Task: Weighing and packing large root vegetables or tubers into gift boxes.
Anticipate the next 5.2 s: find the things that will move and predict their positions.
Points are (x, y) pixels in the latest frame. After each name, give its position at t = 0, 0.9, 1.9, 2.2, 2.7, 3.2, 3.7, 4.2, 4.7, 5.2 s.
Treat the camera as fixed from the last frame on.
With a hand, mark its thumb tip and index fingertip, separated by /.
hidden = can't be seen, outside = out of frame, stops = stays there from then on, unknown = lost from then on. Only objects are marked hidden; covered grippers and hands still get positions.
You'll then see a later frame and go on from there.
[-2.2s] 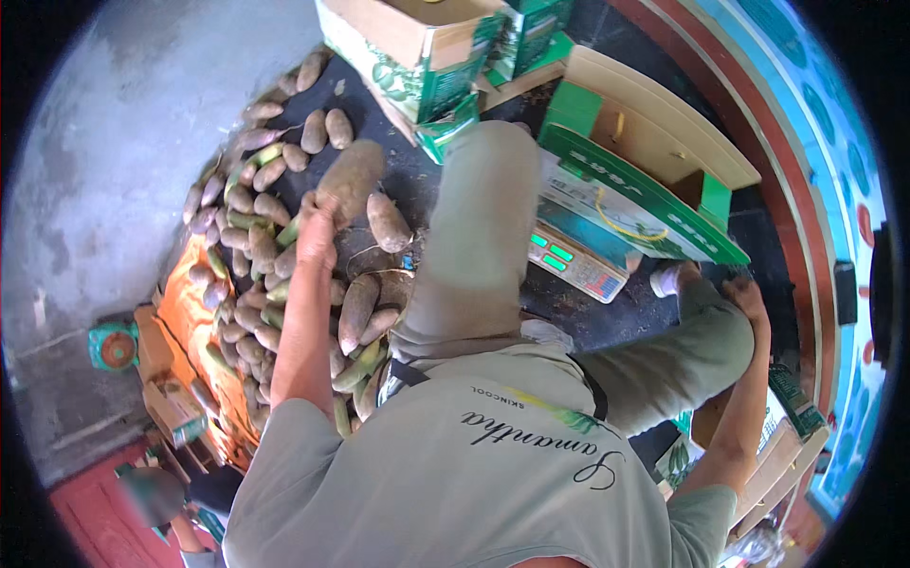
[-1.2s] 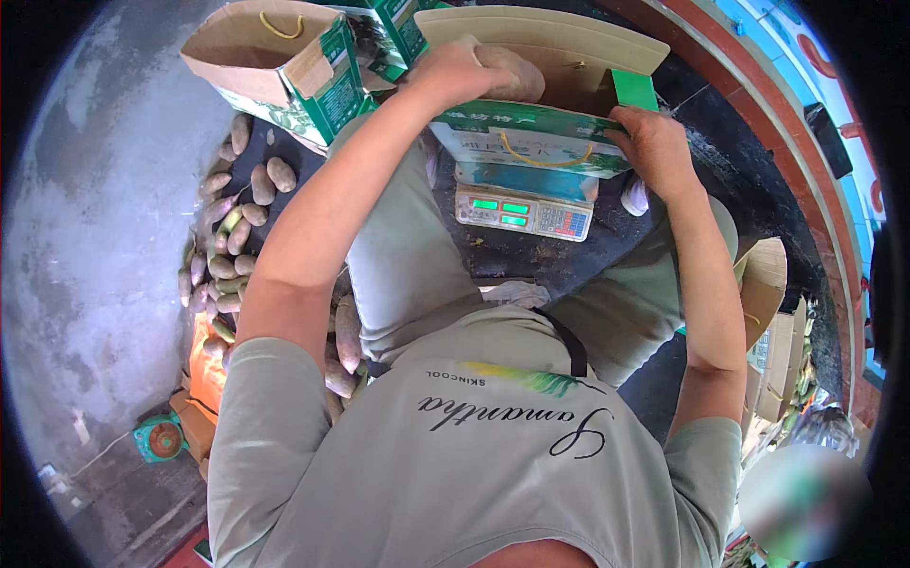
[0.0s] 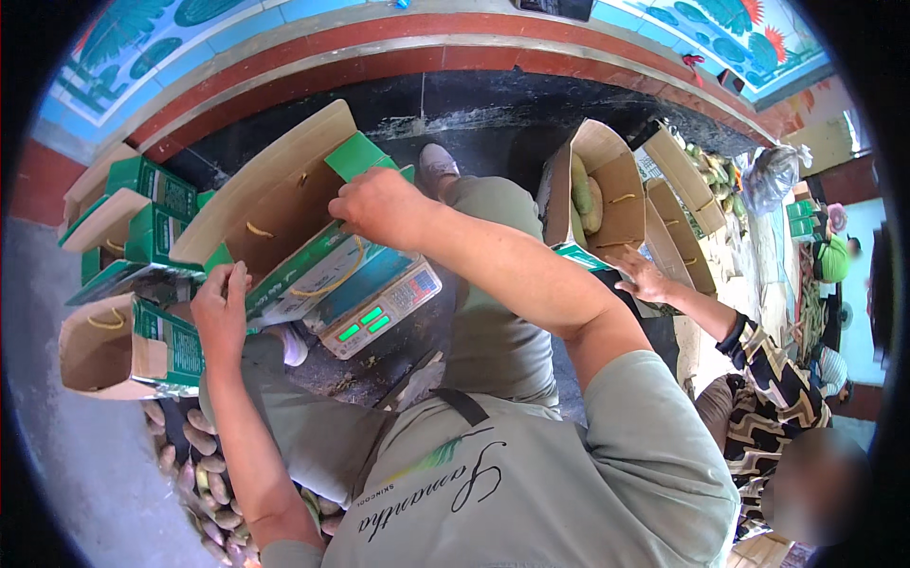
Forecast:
open cardboard gift box with yellow handles: (671, 241) (671, 241) (671, 241) (671, 241) (647, 253) (632, 257) (556, 178) (534, 152) (516, 159) (516, 159)
left hand: (242, 266)/(244, 274) (240, 274)/(237, 275) (251, 267)/(247, 270) (242, 262)/(236, 259) (243, 260)/(234, 255) (248, 263)/(242, 260) (248, 263)/(244, 260) (243, 264)/(238, 260) (238, 266)/(234, 264) (231, 275)/(228, 271)
right hand: (353, 230)/(355, 219) (361, 209)/(353, 172) (656, 242)/(670, 225) (698, 210)/(719, 200) (657, 249)/(666, 237) (637, 246)/(637, 248) (566, 159)/(565, 155) (562, 189)/(567, 163) (621, 414)/(570, 416) outside

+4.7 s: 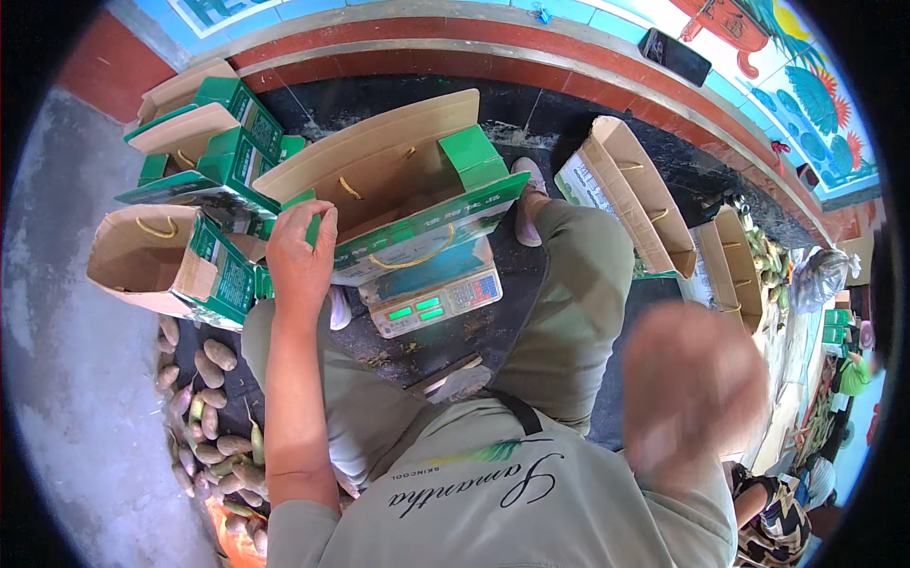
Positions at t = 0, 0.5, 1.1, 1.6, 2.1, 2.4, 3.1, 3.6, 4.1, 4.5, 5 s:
open cardboard gift box with yellow handles: hidden hidden hidden (637, 346) (649, 333) (650, 327) (645, 269) (643, 279) (669, 277) (671, 259) hidden
left hand: (334, 213)/(328, 210) (325, 219)/(320, 215) (314, 222)/(308, 213) (232, 267)/(235, 251) (236, 352)/(241, 347) (279, 376)/(282, 373) (315, 395)/(320, 391) (319, 386)/(324, 382) (326, 399)/(323, 399) (344, 425)/(342, 427) (357, 422)/(345, 428)
right hand: (712, 429)/(673, 426) outside (626, 535)/(584, 516) (659, 293)/(665, 284) (597, 345)/(613, 325) (601, 334)/(608, 323) (621, 249)/(633, 230) (661, 265)/(675, 258) (685, 273)/(697, 272) (688, 212)/(697, 206) (547, 146)/(536, 133)

